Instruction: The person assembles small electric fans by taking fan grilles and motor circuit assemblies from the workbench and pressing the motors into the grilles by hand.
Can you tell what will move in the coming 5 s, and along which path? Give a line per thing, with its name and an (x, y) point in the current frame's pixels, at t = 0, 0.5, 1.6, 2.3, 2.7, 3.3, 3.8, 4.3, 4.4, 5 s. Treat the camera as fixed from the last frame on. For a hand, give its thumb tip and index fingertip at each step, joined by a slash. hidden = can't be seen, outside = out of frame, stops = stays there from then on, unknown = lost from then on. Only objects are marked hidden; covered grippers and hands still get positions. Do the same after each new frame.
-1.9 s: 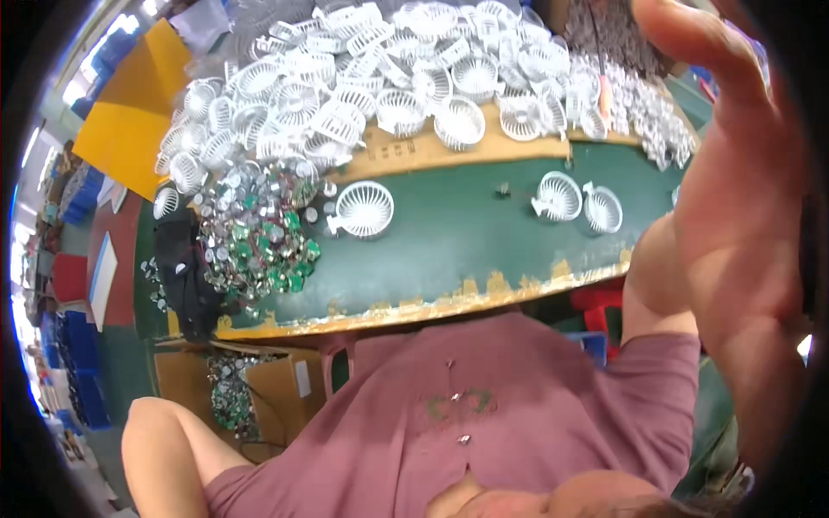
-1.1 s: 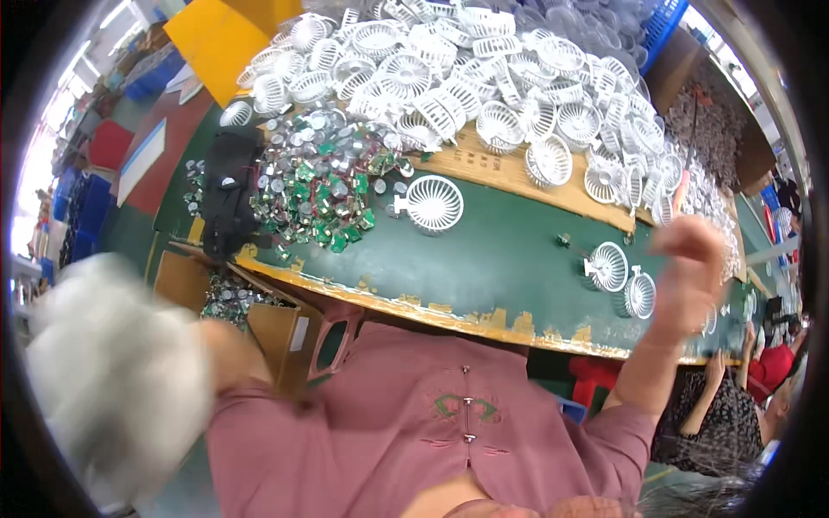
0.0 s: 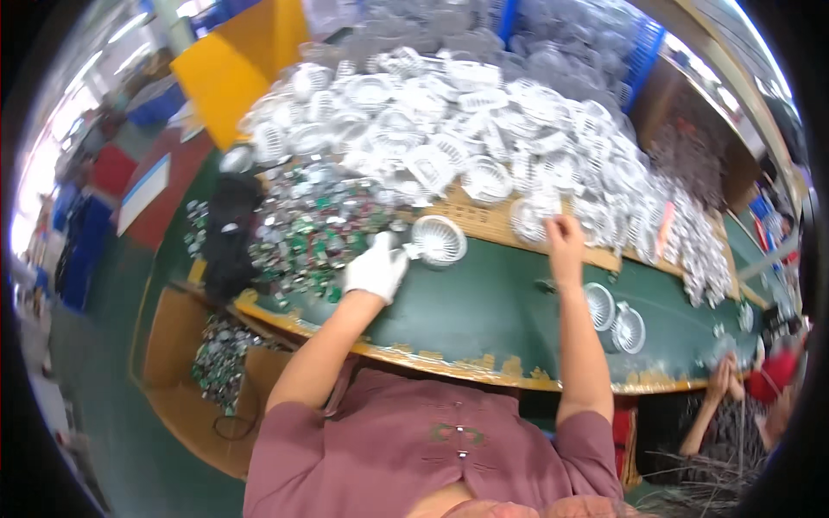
white round fan grille: (534, 218) (482, 320) (489, 336) (491, 348) (506, 347) (520, 354) (507, 344) (490, 341) stops
small motor with wired green circuit board: (386, 240) (397, 106) (472, 218) (442, 158) (402, 254) (469, 341) (504, 348) hidden hidden hidden
left hand: (404, 253)/(391, 242) (381, 92)/(390, 82) (475, 197)/(476, 188) (446, 146)/(449, 141) (399, 258)/(404, 228) (455, 340)/(474, 319) (481, 373)/(490, 342) (457, 353)/(466, 340) stops
right hand: (545, 221)/(548, 225) (494, 347)/(497, 341) (483, 366)/(490, 360) (483, 377)/(491, 372) (497, 371)/(507, 354) (458, 361)/(485, 321) (496, 358)/(505, 342) (489, 350)/(491, 348) (488, 351)/(489, 349) (478, 358)/(489, 349)

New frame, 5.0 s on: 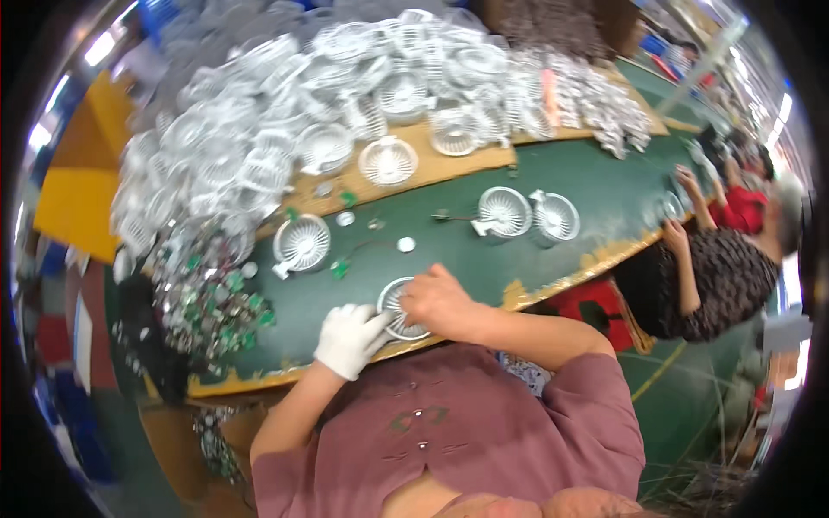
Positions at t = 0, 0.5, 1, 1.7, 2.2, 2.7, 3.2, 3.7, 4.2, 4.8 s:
white round fan grille: (405, 308) (404, 312) (404, 312) (404, 312) (404, 312) (404, 312) (424, 295) (442, 281) (456, 268) (588, 197)
white round fan grille: (453, 132) (453, 132) (453, 132) (468, 138) (398, 289) (393, 311) (400, 307) (402, 306) (455, 259) (592, 191)
small motor with wired green circuit board: (405, 243) (399, 250) (386, 232) (256, 294) (313, 332) (360, 334) (399, 308) (429, 283) (454, 262) (590, 194)
small motor with wired green circuit board: (345, 218) (345, 218) (345, 218) (345, 218) (345, 218) (345, 218) (345, 218) (345, 218) (345, 218) (328, 218)
left hand: (388, 334)/(388, 317) (395, 268)/(397, 244) (395, 240)/(382, 225) (280, 290)/(257, 263) (335, 334)/(323, 302) (371, 333)/(358, 301) (405, 338)/(387, 303) (388, 332)/(386, 315) (355, 323)/(343, 285) (331, 242)/(331, 217)
right hand: (407, 325)/(412, 311) (470, 241)/(476, 216) (479, 165)/(483, 151) (475, 137)/(467, 139) (421, 287)/(415, 275) (413, 319)/(404, 306) (412, 309)/(407, 295) (410, 311)/(412, 305) (463, 268)/(462, 254) (380, 190)/(382, 168)

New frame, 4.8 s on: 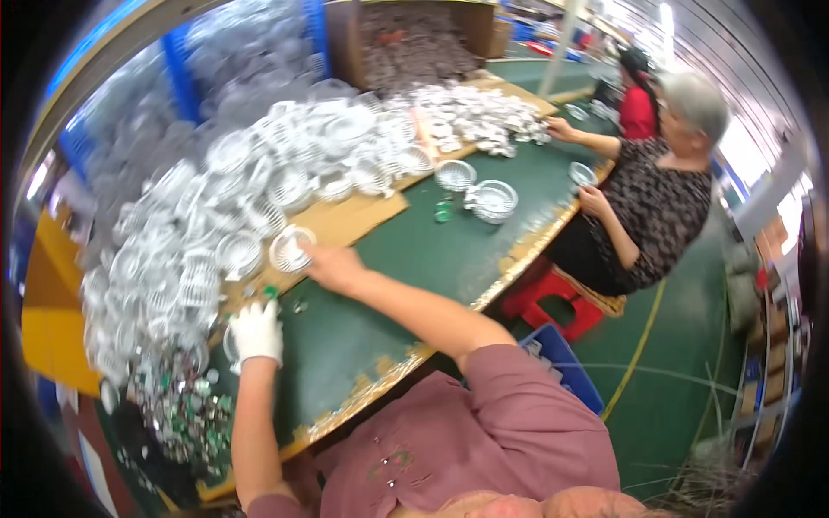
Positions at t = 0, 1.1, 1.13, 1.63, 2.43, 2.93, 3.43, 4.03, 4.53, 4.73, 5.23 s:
white round fan grille: (238, 342) (238, 342) (238, 342) (238, 342) (238, 342) (238, 342) (246, 340) (323, 355) (332, 361) stops
white round fan grille: (293, 249) (340, 361) (340, 360) (323, 365) (340, 369) (336, 367) (424, 235) (435, 218) stops
small motor with wired green circuit board: (268, 306) (233, 335) (242, 343) (332, 380) (340, 372) (336, 369) (423, 238) (433, 222) stops
small motor with wired green circuit board: (249, 290) (249, 290) (249, 290) (249, 290) (249, 290) (249, 290) (249, 290) (259, 292) (246, 298) (223, 324) (313, 386)
left hand: (278, 326)/(271, 304) (230, 336)/(215, 317) (245, 344)/(232, 326) (346, 390)/(315, 352) (344, 394)/(337, 379) (342, 394)/(331, 375) (285, 367)/(265, 348) (277, 303)/(264, 297) (250, 289)/(249, 286) (220, 323)/(215, 307) (330, 394)/(307, 365)
right hand: (306, 268)/(303, 248) (368, 373)/(361, 351) (367, 367)/(359, 346) (349, 385)/(325, 369) (354, 372)/(353, 365) (363, 389)/(338, 371) (420, 271)/(410, 248) (354, 387)/(332, 360) (355, 389)/(345, 372) (356, 390)/(344, 372) (336, 410)/(308, 390)

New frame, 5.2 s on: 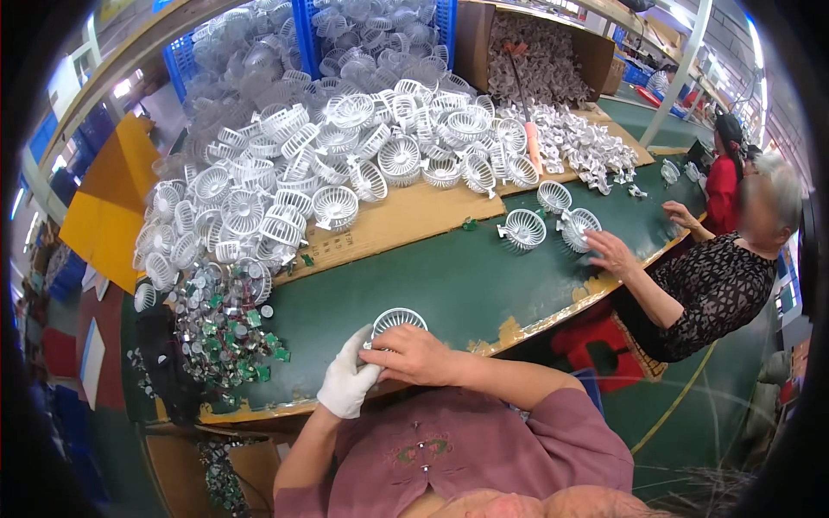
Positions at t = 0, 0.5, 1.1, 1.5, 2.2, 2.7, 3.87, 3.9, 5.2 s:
white round fan grille: (399, 333) (394, 335) (393, 340) (398, 340) (526, 221) (500, 226) stops
heap of white fan grilles: (291, 168) (291, 168) (291, 168) (291, 168) (291, 168) (277, 197) (373, 212) (373, 212) (355, 201)
small motor with wired green circuit board: (368, 350) (392, 336) (392, 341) (396, 342) (527, 222) (497, 229) stops
left hand: (380, 363)/(365, 331) (384, 362)/(379, 341) (379, 365)/(377, 349) (380, 365)/(379, 348) (327, 301)/(311, 279) (152, 238)/(142, 252) (289, 159)/(282, 149) (277, 153)/(274, 143) (388, 310)/(359, 264)
right hand: (380, 380)/(362, 352) (397, 343)/(397, 337) (397, 352)/(399, 346) (398, 365)/(392, 339) (529, 232)/(528, 212) (470, 283)/(464, 261) (473, 289)/(470, 246) (472, 290)/(470, 247) (421, 310)/(408, 284)

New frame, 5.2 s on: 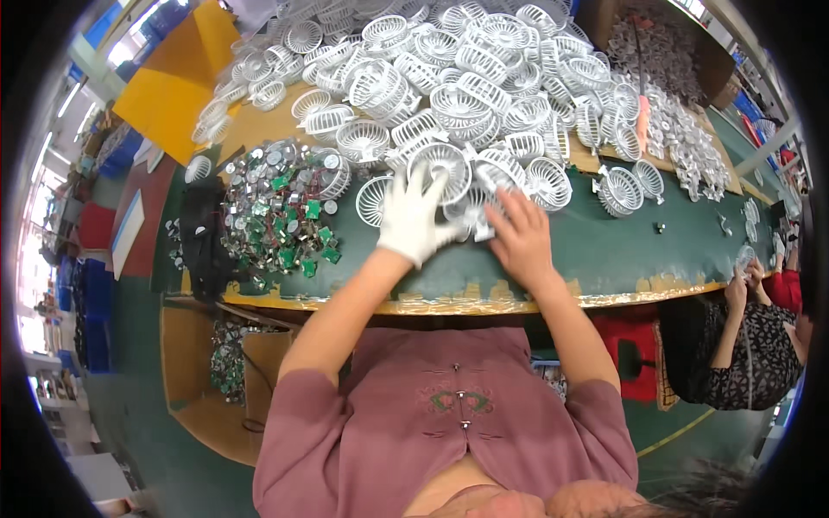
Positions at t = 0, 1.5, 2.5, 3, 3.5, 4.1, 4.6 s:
white round fan grille: (474, 211) (469, 208) (468, 249) (462, 281) (463, 285) (493, 273) (604, 233)
white round fan grille: (439, 172) (448, 208) stops
small motor with wired green circuit board: hidden (447, 255) (413, 281) (447, 300) (469, 288) (496, 278) (606, 238)
left hand: (459, 230)/(443, 173) (439, 234)/(448, 222) (418, 286)/(411, 279) (440, 310)/(441, 298) (452, 312)/(453, 284) (438, 301)/(447, 282) (450, 301)/(455, 285)
right hand: (492, 242)/(489, 209) (440, 287)/(438, 279) (467, 280)/(471, 272) (451, 322)/(450, 286) (474, 296)/(472, 279) (501, 287)/(508, 278) (462, 246)/(462, 229)

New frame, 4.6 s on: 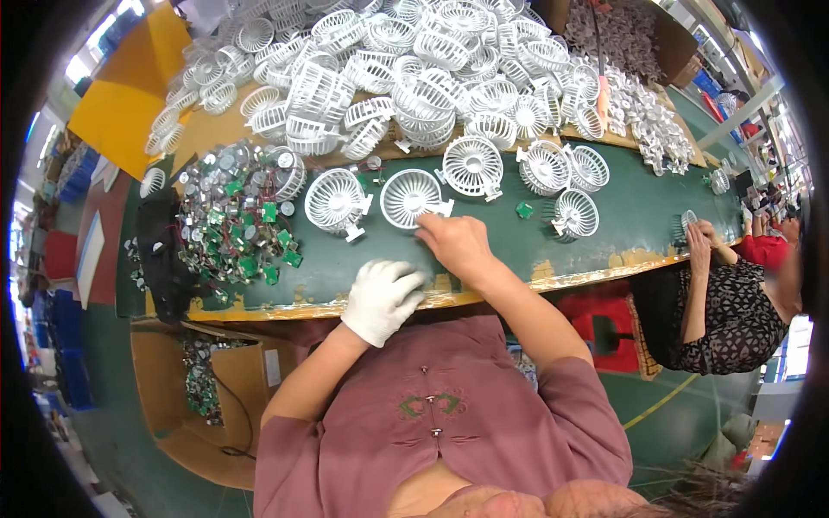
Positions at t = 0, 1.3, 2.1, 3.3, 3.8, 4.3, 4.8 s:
white round fan grille: (411, 198) (446, 261) (443, 261) (506, 250) (573, 206) (531, 271) (531, 271)
white round fan grille: (334, 199) (334, 199) (334, 199) (336, 194) (318, 194) (314, 193) (413, 241)
small motor with wired green circuit board: hidden (398, 280) (449, 266) (503, 257) (576, 210) (582, 216) hidden
left hand: (418, 295)/(421, 277) (408, 287)/(407, 263) (434, 293)/(435, 268) (385, 208)/(356, 200) (365, 207)/(333, 218) (339, 212)/(332, 212) (409, 272)/(407, 263)
right hand: (424, 237)/(422, 220) (460, 255)/(443, 238) (459, 274)/(463, 263) (493, 296)/(497, 261) (573, 232)/(575, 218) (447, 197)/(443, 168) (394, 145)/(396, 150)

